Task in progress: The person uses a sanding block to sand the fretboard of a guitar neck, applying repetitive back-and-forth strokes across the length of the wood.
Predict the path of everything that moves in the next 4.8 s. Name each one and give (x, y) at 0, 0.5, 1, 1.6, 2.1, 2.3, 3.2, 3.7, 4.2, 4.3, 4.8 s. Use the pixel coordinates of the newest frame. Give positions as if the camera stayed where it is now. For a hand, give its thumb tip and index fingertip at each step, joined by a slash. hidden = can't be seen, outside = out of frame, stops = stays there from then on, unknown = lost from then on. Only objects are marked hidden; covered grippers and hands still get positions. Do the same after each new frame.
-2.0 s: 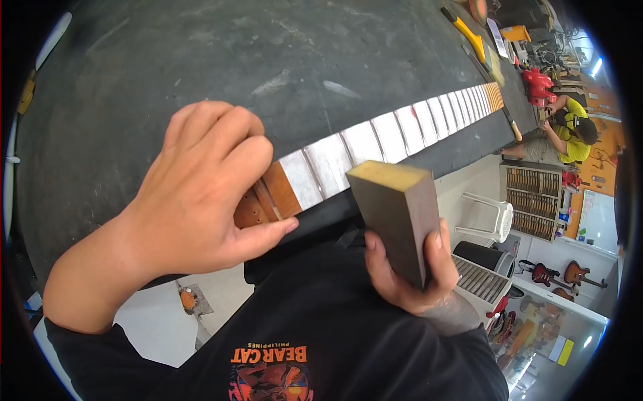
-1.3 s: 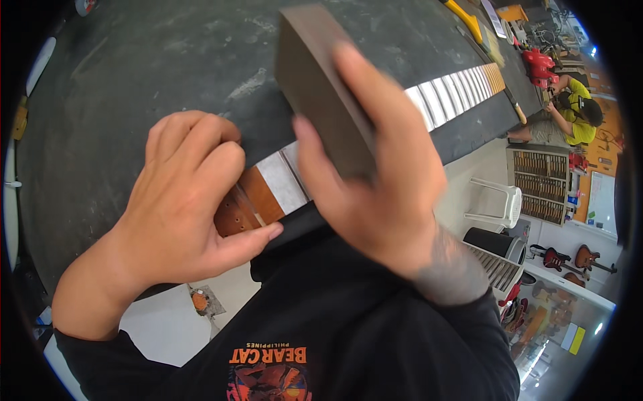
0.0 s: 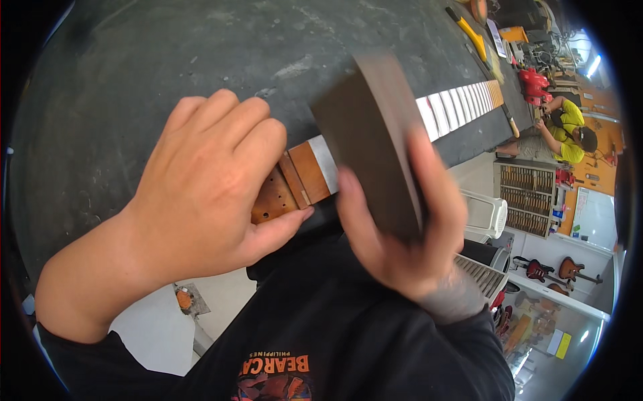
grey and yellow sanding block: (374, 145) (385, 173) (401, 220) (368, 145) (345, 90) (400, 217) (405, 223) (485, 186) (482, 162) (489, 161) (481, 144)
guitar neck with taped fretboard: (432, 116) (427, 121) (394, 134) (424, 125) (444, 122) (404, 133) (403, 137) (407, 122) (401, 112) (401, 112) (384, 121)
left hand: (281, 203)/(257, 165) (269, 197)/(256, 158) (277, 204)/(262, 160) (276, 205)/(261, 161) (275, 200)/(258, 160) (274, 202)/(260, 159) (288, 203)/(270, 165) (263, 209)/(253, 161) (268, 215)/(240, 151) (278, 213)/(247, 145) (291, 195)/(252, 137)
right hand: (348, 174)/(409, 133) (364, 200)/(420, 173) (372, 216)/(432, 209) (351, 174)/(414, 133) (325, 124)/(382, 58) (359, 205)/(423, 187) (373, 241)/(443, 235) (466, 189)/(505, 186) (467, 197)/(499, 154) (474, 185)/(507, 154) (456, 182)/(504, 107)

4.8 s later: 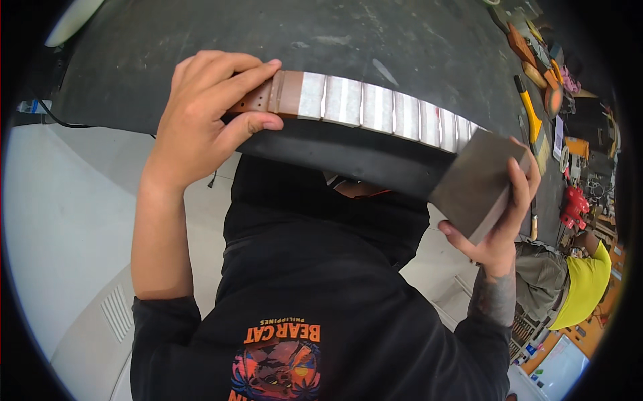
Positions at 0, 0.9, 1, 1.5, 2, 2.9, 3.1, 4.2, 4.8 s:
grey and yellow sanding block: (478, 184) (354, 92) (348, 76) (372, 20) (543, 173) (536, 190) (535, 187) (539, 178) (481, 160)
guitar neck with taped fretboard: (382, 108) (310, 90) (307, 90) (358, 95) (404, 113) (399, 118) (395, 117) (394, 119) (339, 95)
left hand: (275, 126)/(271, 69) (280, 123)/(274, 62) (279, 125)/(271, 66) (283, 124)/(273, 66) (274, 126)/(267, 70) (226, 117)/(225, 78) (225, 117)/(223, 77) (224, 122)/(220, 77) (202, 115)/(202, 74)
right hand: (439, 218)/(513, 150) (345, 182)/(315, 26) (338, 182)/(304, 26) (357, 47)/outside (533, 174)/(568, 149) (530, 181)/(549, 183) (527, 182)/(547, 179) (525, 175)/(547, 171) (452, 173)/(499, 148)

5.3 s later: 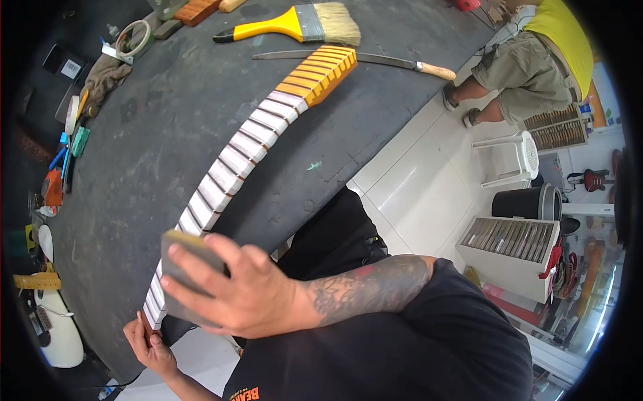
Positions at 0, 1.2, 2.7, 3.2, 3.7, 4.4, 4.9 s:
grey and yellow sanding block: (193, 278) (334, 73) (295, 139) (273, 176) (187, 293) (180, 303) (326, 111)
guitar neck with taped fretboard: (229, 168) (224, 175) (191, 252) (194, 246) (206, 220) (202, 230) (193, 254)
left hand: (153, 335)/(139, 312) (154, 334)/(137, 313) (181, 325)/(148, 306) (180, 330)/(147, 309) stops
right hand: (198, 314)/(169, 280) (316, 102)/(329, 50) (281, 154)/(285, 107) (261, 181)/(254, 142) (190, 310)/(167, 285) (192, 317)/(167, 292) (312, 119)/(321, 79)

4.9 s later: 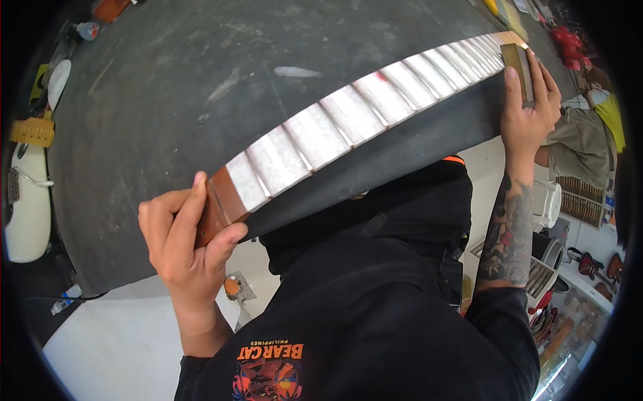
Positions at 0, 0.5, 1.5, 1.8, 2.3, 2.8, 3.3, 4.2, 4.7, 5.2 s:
grey and yellow sanding block: (517, 72) (327, 167) (368, 196) (301, 68) (350, 157) (286, 28) (333, 47) (350, 48) (373, 33) (367, 50)
guitar neck with taped fretboard: (354, 112) (391, 86) (299, 158) (295, 160) (278, 146) (327, 122) (321, 121) (320, 112) (337, 105) (329, 108)
left hand: (258, 228)/(202, 179) (257, 226)/(204, 177) (264, 225)/(207, 178) (265, 227)/(207, 181) (251, 221)/(199, 172) (248, 228)/(196, 179) (249, 225)/(196, 173) (249, 218)/(195, 167) (241, 219)/(190, 172) (244, 222)/(190, 173)
right hand: (505, 70)/(524, 52) (309, 194)/(317, 123) (385, 223)/(343, 208) (348, 133)/(259, 53) (349, 160)/(255, 118) (269, 39)/outside (334, 111)/outside (345, 99)/outside (389, 81)/outside (393, 121)/(328, 22)

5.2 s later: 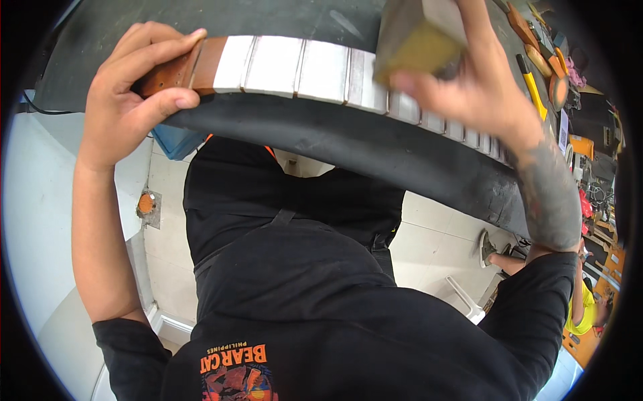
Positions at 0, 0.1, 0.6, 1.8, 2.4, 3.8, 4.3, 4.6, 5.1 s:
grey and yellow sanding block: (420, 42) (416, 106) (465, 38) (441, 21) (287, 7) (298, 31) outside (280, 122) outside
guitar neck with taped fretboard: (347, 76) (332, 78) (362, 87) (374, 89) (251, 65) (247, 68) (302, 72) (245, 72) (303, 75)
left hand: (194, 114)/(190, 41) (195, 113)/(193, 42) (192, 115)/(191, 44) (189, 115)/(187, 45) (205, 110)/(207, 41) (207, 119)/(206, 44) (206, 120)/(206, 44) (207, 124)/(206, 46) (208, 127)/(204, 46)
right hand: (395, 124)/outside (393, 145)/(400, 28) (428, 87)/outside (431, 55)/outside (286, 88)/outside (294, 72)/outside (301, 21)/outside (286, 175)/(228, 62) outside

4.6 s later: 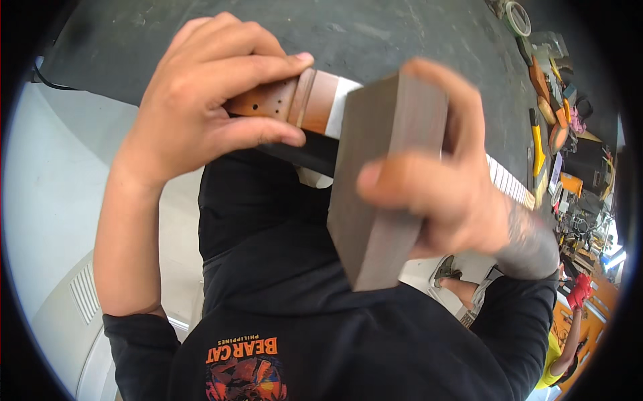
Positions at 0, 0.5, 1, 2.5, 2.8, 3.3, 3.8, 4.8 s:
grey and yellow sanding block: (387, 175) (454, 19) (397, 37) (503, 256) (494, 263) (488, 248) (508, 206) (483, 247)
guitar neck with taped fretboard: (337, 105) (393, 127) (393, 127) (459, 152) (412, 129) (428, 139) (428, 149) (442, 148)
left hand: (284, 146)/(297, 63) (285, 149)/(295, 63) (284, 144)/(290, 60) (389, 177)/(418, 86) (338, 136)/(344, 50) (385, 181)/(404, 58) (411, 169)/(402, 86) (418, 171)/(406, 85)
right hand: (363, 210)/(372, 118) (432, 44)/outside (384, 61)/outside (480, 258)/(521, 256) (466, 266)/(508, 264) (457, 249)/(506, 252) (482, 208)/(526, 205) (450, 243)/(498, 242)

